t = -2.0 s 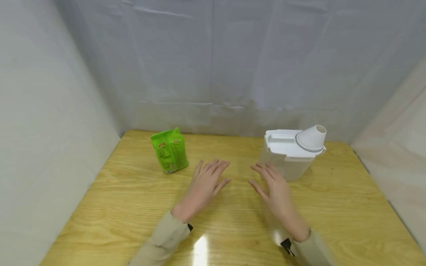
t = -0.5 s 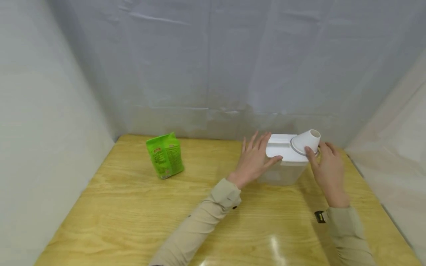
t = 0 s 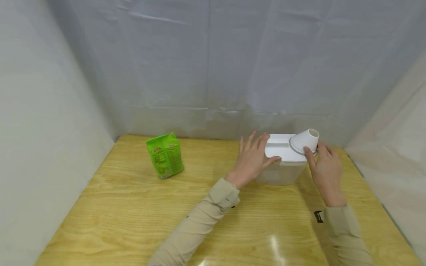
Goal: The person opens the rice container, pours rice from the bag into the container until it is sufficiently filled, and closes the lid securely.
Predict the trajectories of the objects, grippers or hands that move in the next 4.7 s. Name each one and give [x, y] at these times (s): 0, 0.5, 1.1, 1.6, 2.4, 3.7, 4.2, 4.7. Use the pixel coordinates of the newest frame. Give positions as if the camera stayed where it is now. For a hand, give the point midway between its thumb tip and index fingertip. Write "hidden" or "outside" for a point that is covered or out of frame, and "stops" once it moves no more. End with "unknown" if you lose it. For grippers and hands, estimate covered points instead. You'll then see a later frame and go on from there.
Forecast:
translucent rice container with white lid: [284, 159] [281, 160] [277, 160] [275, 161] [268, 162] [259, 163] [255, 165] [252, 166]
right hand: [303, 144] [300, 145] [296, 146] [294, 147] [286, 149] [277, 151] [273, 153] [271, 155]

